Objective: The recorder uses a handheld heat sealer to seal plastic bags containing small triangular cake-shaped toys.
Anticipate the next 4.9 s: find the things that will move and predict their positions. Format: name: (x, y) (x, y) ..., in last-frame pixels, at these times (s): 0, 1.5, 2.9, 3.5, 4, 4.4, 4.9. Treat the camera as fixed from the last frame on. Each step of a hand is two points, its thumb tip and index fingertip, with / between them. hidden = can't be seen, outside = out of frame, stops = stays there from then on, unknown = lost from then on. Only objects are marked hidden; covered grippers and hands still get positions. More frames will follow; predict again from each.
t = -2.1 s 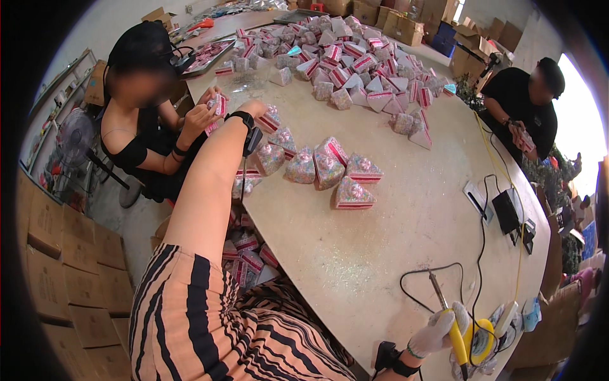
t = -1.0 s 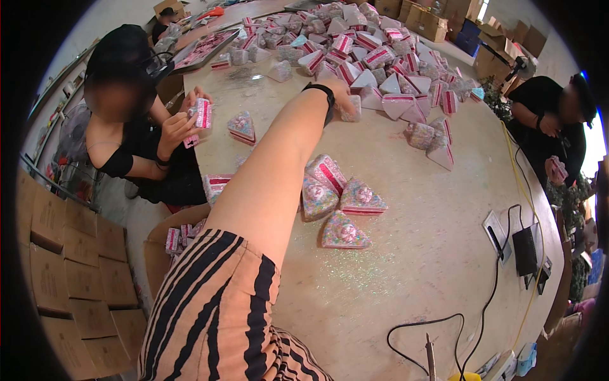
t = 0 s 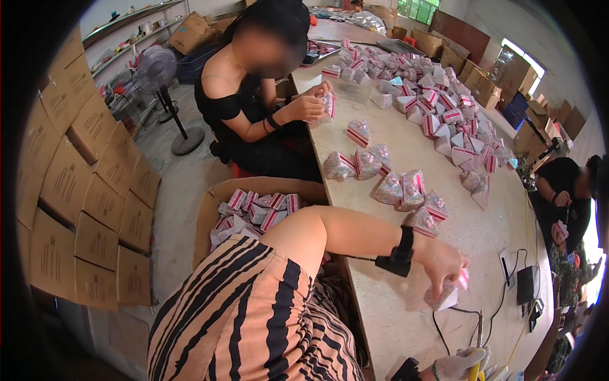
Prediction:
yellow handheld heat sealer: (476, 367) (468, 362) (445, 342) stops
bagged cake-slice toy: (458, 277) (430, 271) (413, 268) (416, 273) stops
left hand: (432, 297)/(443, 283) (422, 273)/(445, 265) (425, 260)/(414, 258) (429, 268)/(418, 259) stops
right hand: (487, 352)/(472, 354) (476, 344)/(481, 339) (442, 325)/(450, 320) (436, 321)/(447, 316) unknown

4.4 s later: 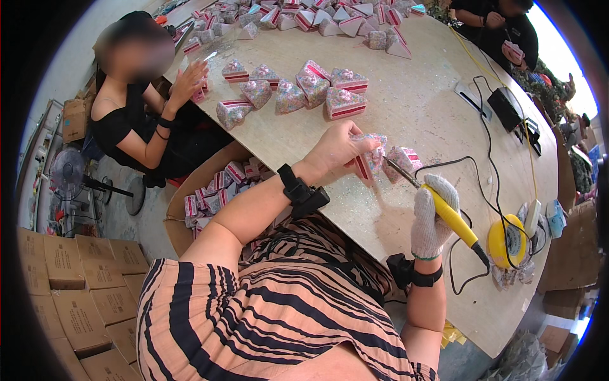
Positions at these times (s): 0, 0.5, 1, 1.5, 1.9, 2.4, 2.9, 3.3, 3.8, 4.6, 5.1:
yellow handheld heat sealer: (446, 211) (450, 210) (462, 213) (485, 218) (499, 229) (473, 223) (467, 221) stops
bagged cake-slice toy: (368, 154) (370, 156) (369, 156) (344, 137) (338, 133) stops
bagged cake-slice toy: (402, 163) (402, 163) (402, 163) (402, 163) (405, 164) (406, 136) (398, 146) stops
left hand: (378, 143)/(364, 142) (378, 146)/(363, 140) (380, 144)/(366, 141) (345, 118)/(339, 100) (402, 171)/(409, 155) (385, 114)/(412, 134) (383, 121)/(398, 135) (385, 123)/(398, 138) stops
right hand: (421, 191)/(430, 180) (420, 192)/(430, 181) (435, 193)/(443, 184) (478, 193)/(480, 185) (494, 203)/(495, 194) (463, 202)/(470, 192) (446, 199)/(456, 191) (444, 198)/(452, 190) stops

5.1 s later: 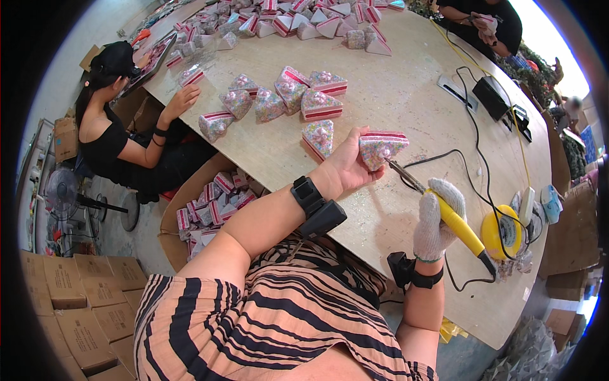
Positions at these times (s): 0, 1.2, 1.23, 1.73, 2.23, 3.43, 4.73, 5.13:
yellow handheld heat sealer: (450, 216) (462, 214) (461, 213) (469, 209) (478, 214) (483, 218) (476, 210) (467, 217)
bagged cake-slice toy: (382, 148) (380, 149) (380, 149) (378, 144) (266, 120) hidden hidden hidden
bagged cake-slice toy: (321, 106) (321, 106) (321, 106) (321, 106) (321, 106) (321, 111) (316, 146) (298, 161)
bagged cake-slice toy: (328, 83) (328, 83) (328, 83) (328, 83) (328, 83) (338, 88) (298, 85) (298, 85)
left hand: (366, 126)/(382, 140) (364, 126)/(386, 144) (364, 126)/(386, 145) (364, 122)/(387, 138) (275, 133)/(278, 94) (342, 116)/(347, 86) (310, 174)/(327, 126) (284, 178)/(291, 150)
right hand: (425, 196)/(435, 185) (442, 197)/(451, 189) (440, 195)/(449, 186) (454, 192)/(456, 183) (479, 198)/(474, 187) (481, 197)/(478, 188) (468, 189)/(465, 180) (460, 199)/(462, 191)

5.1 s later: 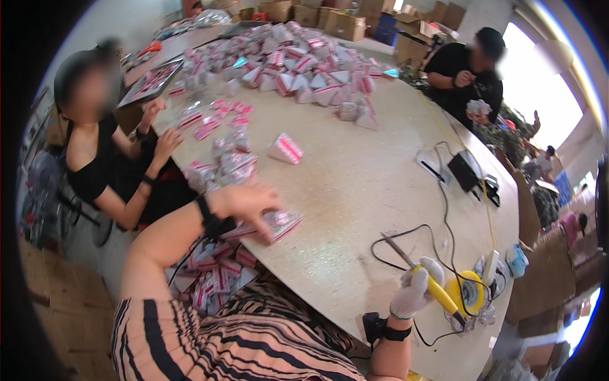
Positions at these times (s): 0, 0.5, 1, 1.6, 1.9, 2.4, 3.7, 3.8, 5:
yellow handheld heat sealer: (431, 285) (432, 289) (447, 287) (443, 280) (441, 286) (436, 288) (445, 282) (444, 280) (440, 283)
bagged cake-slice toy: (366, 119) (366, 119) (366, 119) (379, 138) (373, 232) stops
bagged cake-slice toy: (365, 107) (365, 107) (365, 107) (373, 145) (375, 175) (380, 176) (418, 206) stops
bagged cake-slice toy: (347, 111) (347, 111) (352, 110) (345, 117) (345, 117) (359, 155) (378, 200) stops
bagged cake-slice toy: hidden hidden hidden hidden hidden (369, 137) (392, 184) stops
bagged cake-slice toy: hidden hidden hidden hidden hidden (387, 122) (420, 176) stops
bagged cake-slice toy: hidden hidden hidden hidden (345, 102) (370, 117) (374, 152) stops
bagged cake-slice toy: hidden hidden hidden hidden (345, 80) (379, 102) (418, 141) stops
left hand: (267, 240)/(276, 213) (258, 196)/(263, 173) (352, 112)/(358, 85) (366, 107)/(367, 92) (343, 99)/(328, 90) (378, 141)/(373, 130) (392, 127)/(399, 111) (402, 81)/(409, 71) (375, 115)/(387, 105)
right hand: (425, 270)/(427, 263) (425, 275)/(428, 268) (450, 280)/(449, 281) (441, 274)/(448, 278) (443, 285)/(445, 284) (433, 276)/(439, 272) (442, 263)/(447, 258) (442, 263)/(447, 257) (435, 262)/(441, 257)

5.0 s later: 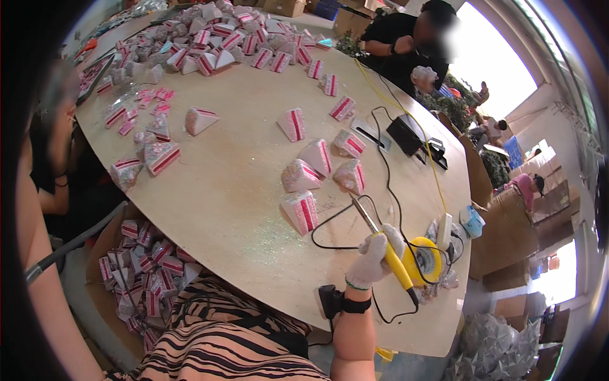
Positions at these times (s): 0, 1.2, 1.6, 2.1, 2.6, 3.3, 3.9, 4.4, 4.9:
yellow handheld heat sealer: (391, 257) (389, 271) (392, 256) (390, 258) (386, 266) (354, 258) stops
bagged cake-slice toy: (301, 212) (301, 212) (301, 212) (308, 216) (291, 192) (284, 195) stops
left hand: (283, 74)/(301, 62) (236, 52)/(258, 39) (218, 44)/(246, 30) (306, 212)/(313, 185) (288, 197)/(292, 184) (280, 200)/(284, 176) stops
right hand: (382, 236)/(388, 229) (380, 252)/(385, 245) (381, 234)/(387, 226) (379, 238)/(387, 230) (370, 245)/(380, 235) (329, 245)/(340, 233) (329, 243)/(339, 231) unknown

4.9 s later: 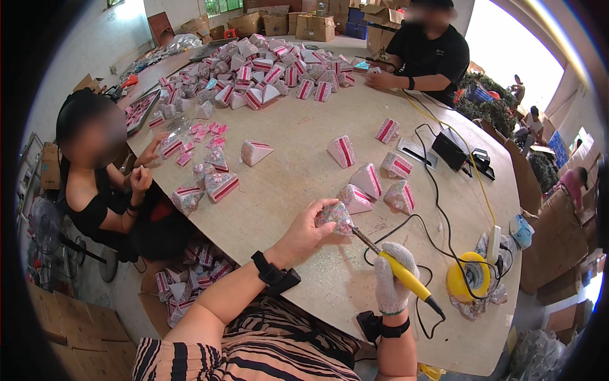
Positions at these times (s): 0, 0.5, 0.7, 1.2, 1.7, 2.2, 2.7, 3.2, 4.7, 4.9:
yellow handheld heat sealer: (402, 273) (403, 273) (404, 273) (416, 272) (437, 272) (419, 271) (411, 273) (412, 273) (436, 278) (437, 277)
bagged cake-slice toy: (335, 219) (336, 220) (336, 220) (330, 214) (277, 182) (255, 182) stops
bagged cake-slice toy: (355, 198) (355, 198) (355, 198) (355, 198) (358, 200) (343, 225) (342, 227) hidden (326, 213) hidden
left hand: (333, 225)/(337, 203) (334, 226)/(338, 204) (334, 226)/(339, 204) (326, 219)/(331, 200) (354, 206)/(344, 187) (339, 226)/(344, 213) (343, 232)/(346, 209) unknown

